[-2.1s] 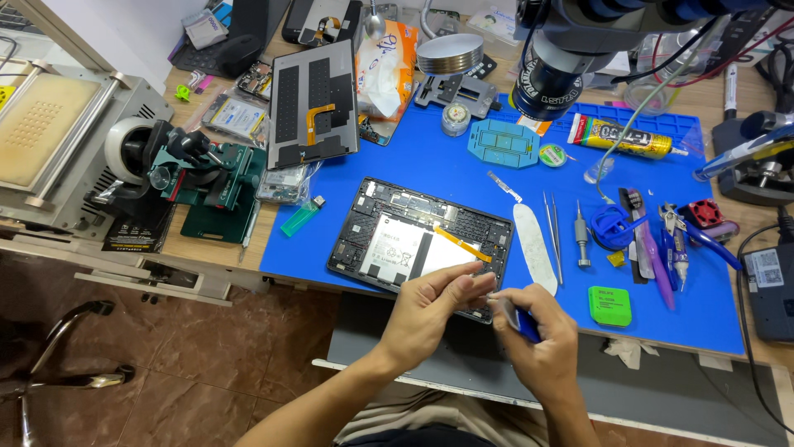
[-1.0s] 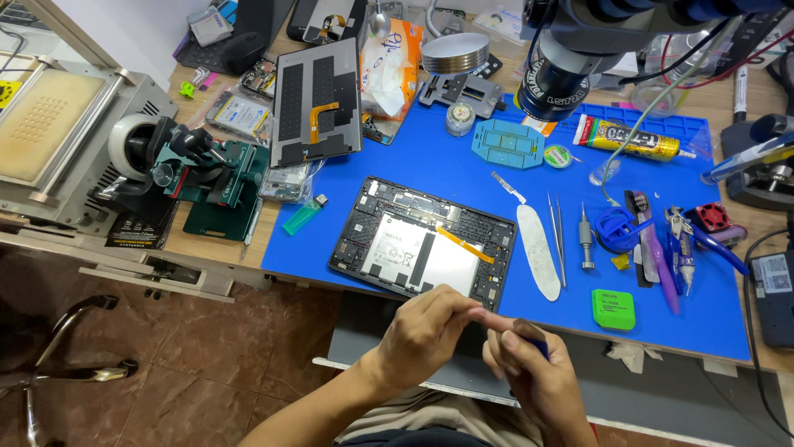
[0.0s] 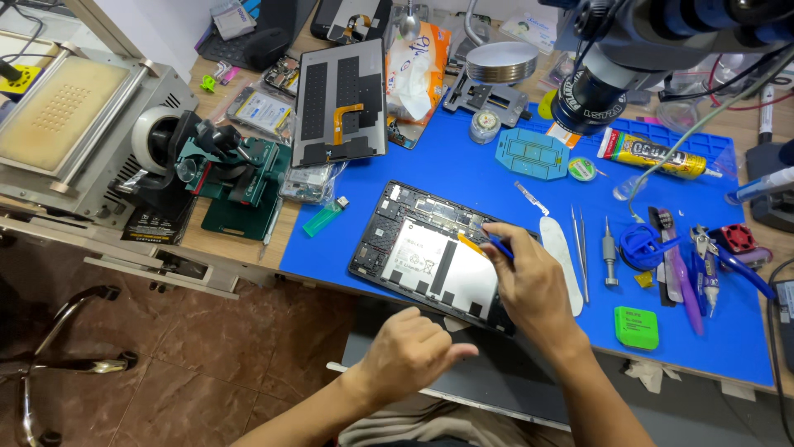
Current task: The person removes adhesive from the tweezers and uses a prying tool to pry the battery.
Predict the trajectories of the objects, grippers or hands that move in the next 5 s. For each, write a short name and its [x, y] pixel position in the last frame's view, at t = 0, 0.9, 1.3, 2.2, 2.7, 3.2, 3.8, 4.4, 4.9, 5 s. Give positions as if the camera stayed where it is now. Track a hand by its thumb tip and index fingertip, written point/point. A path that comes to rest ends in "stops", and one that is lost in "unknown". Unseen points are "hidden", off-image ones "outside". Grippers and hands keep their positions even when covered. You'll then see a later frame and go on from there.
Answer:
blue-handled metal prying tool: [498, 243] [574, 262] [457, 231] [438, 224] [446, 214] [430, 215] [428, 213] [428, 213] [425, 216] [416, 215]
opened tablet with exposed battery: [440, 258] [461, 258] [483, 264] [482, 262] [489, 246] stops
left hand: [477, 352]/[433, 359] [399, 216]/[396, 194] [394, 211]/[395, 188] [403, 216]/[408, 192] [402, 217]/[404, 195] [402, 218]/[400, 215] stops
right hand: [485, 249]/[489, 228] [571, 260]/[566, 242] [464, 229]/[455, 216] [460, 220]/[436, 214] [458, 210]/[444, 202] [438, 214]/[424, 206] [439, 210]/[425, 205] [443, 206]/[425, 204] [438, 215]/[422, 207] [430, 210]/[411, 206]

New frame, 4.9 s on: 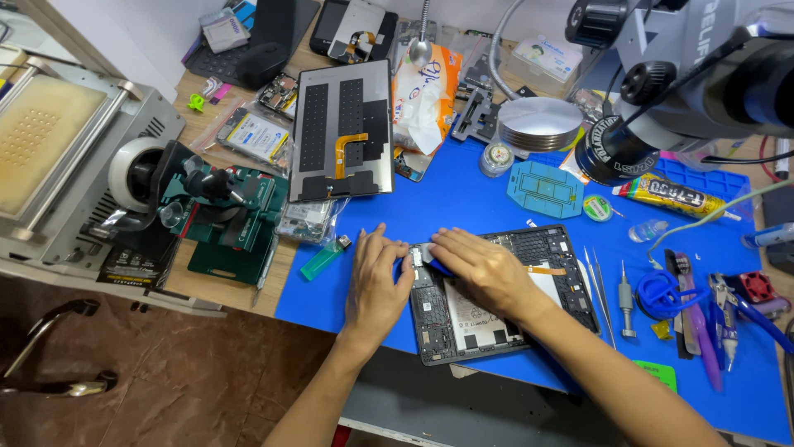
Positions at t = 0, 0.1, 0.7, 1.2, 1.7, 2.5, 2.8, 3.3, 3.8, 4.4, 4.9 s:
blue-handled metal prying tool: [434, 261] [425, 261] [425, 261] [442, 263] [424, 264] [554, 399] [605, 402] [563, 240] [577, 297] [587, 271] [560, 315]
opened tablet with exposed battery: [501, 294] [501, 295] [500, 297] [496, 302] [498, 302] [516, 313] [516, 313] [506, 298] [499, 324] [485, 332] [485, 333]
left hand: [408, 260]/[407, 252] [409, 260]/[406, 252] [408, 260]/[407, 250] [407, 259]/[407, 248] [391, 262]/[405, 246] [522, 409]/[509, 410] [524, 430]/outside [519, 378]/[467, 390] [416, 256]/[408, 273] [431, 258]/[436, 249] [438, 261]/[448, 252]
right hand: [448, 260]/[431, 251] [440, 256]/[419, 251] [446, 259]/[422, 252] [463, 259]/[440, 251] [440, 259]/[416, 253] [542, 410]/[535, 413] [592, 411]/[580, 398] [570, 251]/[565, 238] [579, 303]/[571, 285] [579, 273]/[570, 262] [576, 326]/[559, 302]

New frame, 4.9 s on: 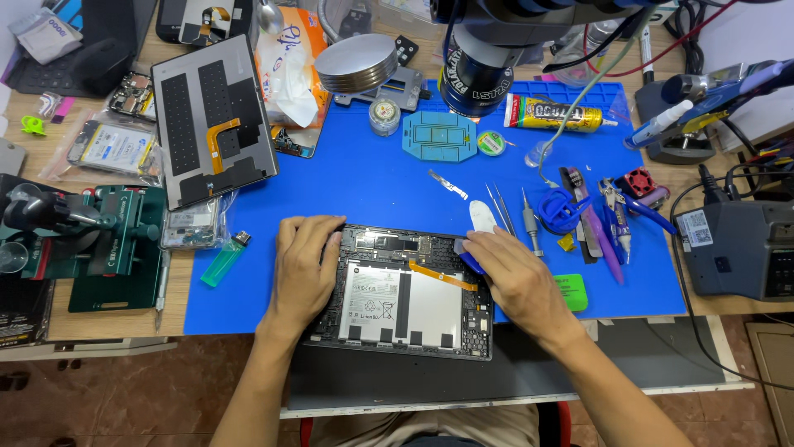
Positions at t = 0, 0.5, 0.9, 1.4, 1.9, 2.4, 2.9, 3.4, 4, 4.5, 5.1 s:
blue-handled metal prying tool: [468, 255] [467, 253] [448, 250] [474, 252] [510, 245] [500, 241] [502, 243] [476, 237] [514, 248] [504, 243] [483, 237]
right hand: [485, 261]/[463, 243] [491, 259]/[465, 242] [477, 257]/[446, 240] [508, 263]/[473, 244] [500, 243]/[502, 243] [489, 234]/[491, 243] [494, 237]/[495, 242] [469, 233]/[472, 238] [500, 243]/[502, 247] [496, 238]/[498, 246] [472, 234]/[475, 238]

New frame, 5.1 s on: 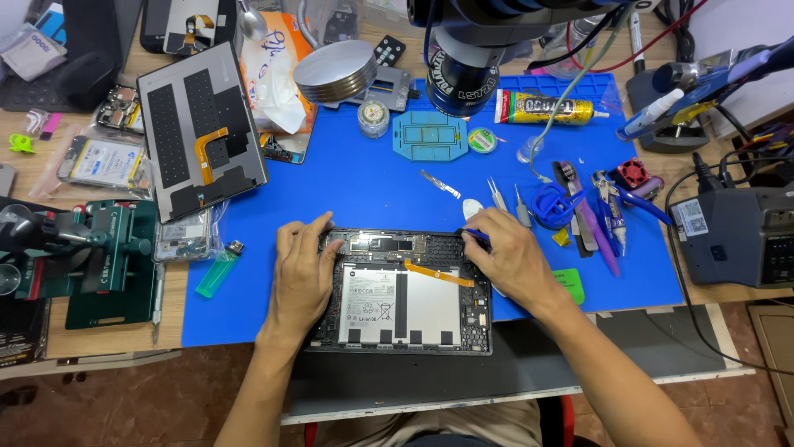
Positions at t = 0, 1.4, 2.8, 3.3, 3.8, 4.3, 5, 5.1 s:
blue-handled metal prying tool: [475, 236] [505, 244] [492, 239] [491, 238] [492, 238] [485, 235] stops
right hand: [464, 234]/[467, 237] [498, 240]/[492, 235] [486, 233]/[482, 229] [484, 232]/[481, 229] [484, 231]/[482, 229] [479, 228]/[473, 226] [477, 226]/[473, 224] [472, 226]/[469, 225]

